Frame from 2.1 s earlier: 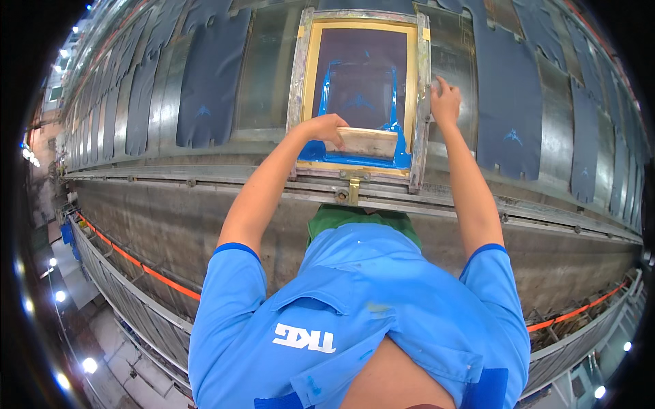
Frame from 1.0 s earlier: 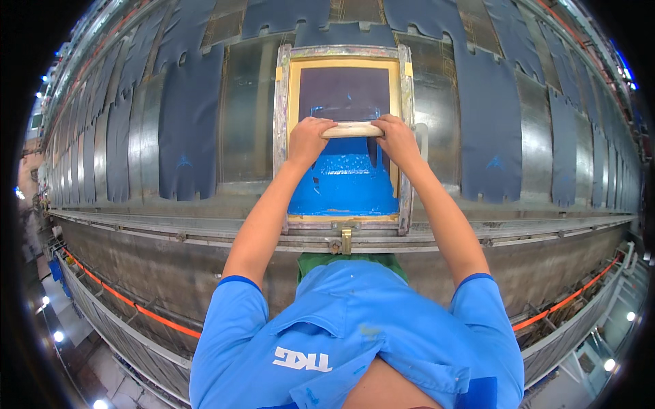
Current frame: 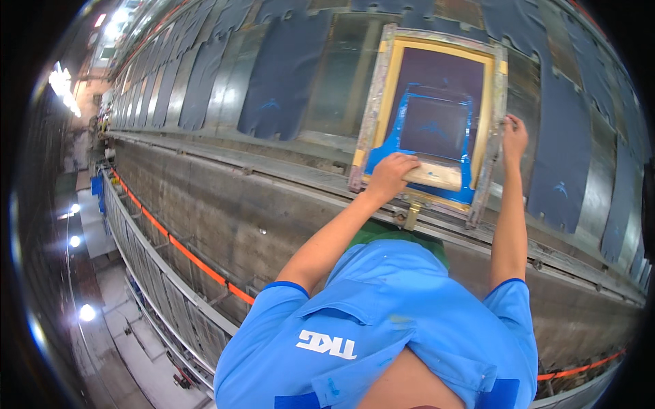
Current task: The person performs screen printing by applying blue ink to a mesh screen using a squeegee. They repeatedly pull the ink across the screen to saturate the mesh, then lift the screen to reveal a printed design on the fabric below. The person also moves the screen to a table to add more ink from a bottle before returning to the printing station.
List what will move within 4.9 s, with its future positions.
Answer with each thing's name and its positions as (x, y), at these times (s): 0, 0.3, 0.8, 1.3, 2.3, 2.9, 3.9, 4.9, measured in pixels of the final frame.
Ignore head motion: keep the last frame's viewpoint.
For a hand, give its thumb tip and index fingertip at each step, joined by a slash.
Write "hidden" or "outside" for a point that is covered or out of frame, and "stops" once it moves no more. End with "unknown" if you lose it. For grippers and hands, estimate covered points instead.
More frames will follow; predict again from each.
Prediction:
wooden squeegee: (429, 175) (367, 152) (276, 142) (269, 116) (283, 118) (290, 84) (275, 145) (191, 131)
metal-framed printing screen: (434, 118) (378, 96) (289, 96) (294, 100) (284, 96) (284, 96) (302, 96) (208, 101)
left hand: (403, 177)/(418, 163) (343, 161)/(353, 145) (260, 151)/(265, 137) (258, 132)/(259, 121) (266, 122)/(273, 112) (274, 89)/(281, 80) (260, 149)/(266, 138) (186, 137)/(186, 130)
right hand: (507, 117)/(508, 114) (452, 88)/(455, 88) (341, 84)/(346, 83) (346, 84)/(351, 81) (300, 128)/(298, 115) (307, 89)/(306, 80) (356, 81)/(363, 79) (226, 87)/(231, 84)

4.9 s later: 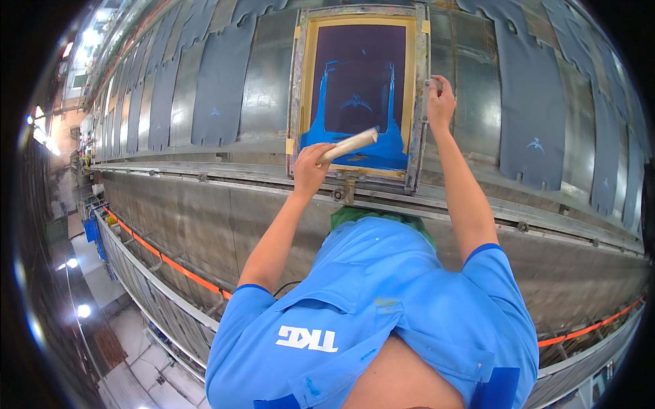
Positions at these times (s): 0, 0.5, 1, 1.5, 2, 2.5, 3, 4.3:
wooden squeegee: (346, 147) (357, 137) (360, 83) (357, 141) (367, 106) (360, 144) (316, 145) (226, 134)
metal-framed printing screen: (358, 94) (361, 95) (361, 94) (361, 94) (361, 94) (365, 93) (329, 86) (237, 102)
left hand: (331, 158)/(332, 145) (339, 146)/(345, 132) (339, 94)/(343, 84) (331, 144)/(342, 131) (342, 108)/(352, 100) (337, 148)/(346, 134) (296, 154)/(300, 139) (213, 144)/(220, 132)
right hand: (432, 83)/(433, 78) (432, 83)/(434, 78) (383, 90)/(387, 81) (386, 154)/(381, 136) (393, 117)/(390, 103) (436, 88)/(444, 83) (397, 61)/(400, 60) (270, 80)/(277, 73)

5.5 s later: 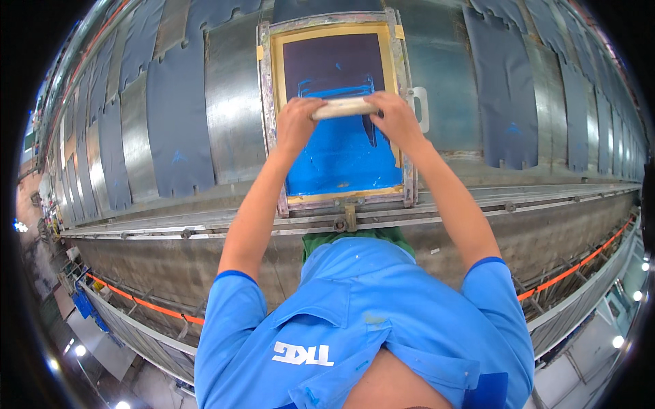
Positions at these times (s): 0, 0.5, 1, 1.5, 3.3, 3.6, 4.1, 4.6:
wooden squeegee: (344, 108) (349, 145) (349, 175) (285, 183) (182, 131) (193, 187) (185, 134) (197, 193)
metal-framed printing screen: (337, 109) (337, 109) (337, 104) (275, 109) (182, 145) stops
left hand: (316, 116)/(325, 103) (321, 151)/(331, 138) (323, 185)/(334, 167) (267, 200)/(265, 180) (173, 146)/(176, 135) (181, 194)/(183, 183) (173, 141)/(177, 131) (184, 199)/(186, 190)
right hand: (374, 116)/(369, 101) (377, 156)/(372, 140) (415, 88)/(419, 80) (349, 72)/(351, 68) (197, 134)/(196, 121) (212, 194)/(204, 181) (202, 134)/(197, 124) (213, 189)/(214, 170)

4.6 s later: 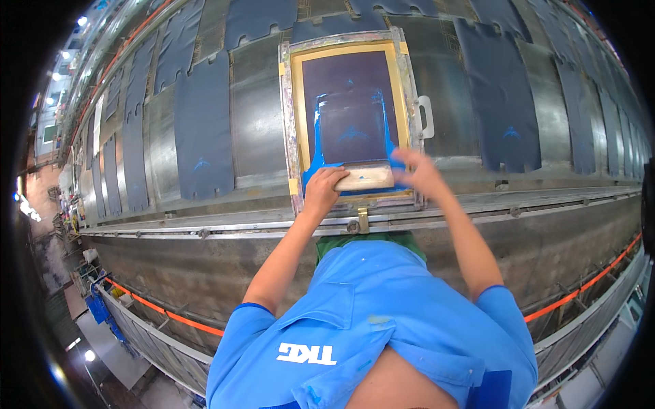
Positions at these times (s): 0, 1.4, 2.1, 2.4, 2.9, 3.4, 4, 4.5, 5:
wooden squeegee: (362, 178) (212, 192) (221, 182) (209, 134) (217, 188) (218, 148) (220, 190) (192, 200) (150, 208)
metal-framed printing screen: (351, 119) (219, 143) (220, 144) (220, 144) (220, 144) (220, 144) (229, 140) (196, 145) (152, 168)
left hand: (336, 184)/(346, 173) (203, 204)/(201, 193) (206, 191)/(216, 181) (199, 147)/(203, 136) (205, 196)/(208, 184) (205, 158)/(208, 146) (207, 198)/(209, 187) (185, 211)/(183, 198) (147, 218)/(145, 207)
right hand: (394, 173)/(397, 153) (257, 117)/(260, 113) (243, 128)/(249, 111) (218, 136)/(221, 124) (234, 195)/(227, 181) (234, 152)/(230, 141) (268, 117)/(275, 108) (223, 114)/(228, 109) (163, 151)/(166, 148)

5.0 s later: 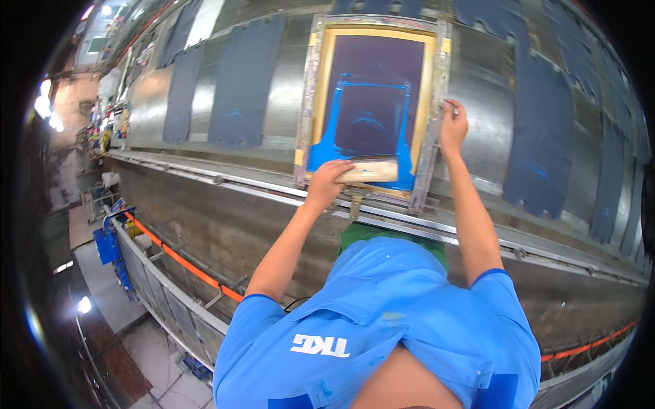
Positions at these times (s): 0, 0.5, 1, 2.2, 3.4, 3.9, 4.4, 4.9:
wooden squeegee: (365, 171) (331, 153) (362, 155) (375, 93) (354, 168) (255, 151) (237, 140) (249, 140)
metal-framed printing screen: (375, 106) (366, 108) (370, 108) (370, 108) (371, 106) (262, 98) (255, 99) (254, 102)
left hand: (341, 182)/(352, 165) (318, 169)/(317, 156) (340, 158)/(349, 147) (349, 96)/(359, 85) (331, 175)/(342, 159) (237, 162)/(241, 147) (224, 151)/(225, 141) (233, 144)/(242, 138)
right hand: (447, 104)/(448, 102) (440, 101)/(441, 96) (437, 108)/(447, 96) (400, 103)/(398, 90) (446, 90)/(448, 87) (307, 84)/(312, 81) (292, 87)/(294, 85) (295, 85)/(305, 76)

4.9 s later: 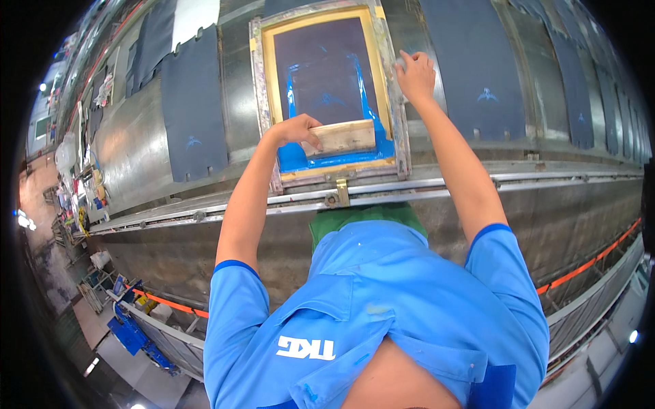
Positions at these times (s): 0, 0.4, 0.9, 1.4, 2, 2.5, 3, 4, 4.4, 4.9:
wooden squeegee: (340, 138) (325, 72) (336, 131) (335, 87) (343, 147) (315, 155) (210, 178) (192, 123) (206, 172) (197, 120)
metal-framed printing screen: (327, 90) (327, 90) (327, 90) (327, 90) (327, 90) (301, 90) (204, 124) stops
left hand: (318, 149)/(322, 139) (303, 87)/(309, 73) (308, 146)/(319, 129) (310, 98)/(317, 84) (317, 161)/(325, 142) (295, 175)/(298, 154) (201, 191)/(199, 181) (184, 134)/(187, 122) (197, 181)/(198, 168) (188, 131)/(188, 118)
right hand: (397, 61)/(405, 52) (352, 75)/(350, 62) (368, 138)/(359, 120) (363, 94)/(357, 79) (408, 78)/(418, 66) (374, 51)/(375, 48) (240, 98)/(243, 94) (204, 122)/(202, 108) (222, 177)/(213, 163) (211, 123)/(205, 111)

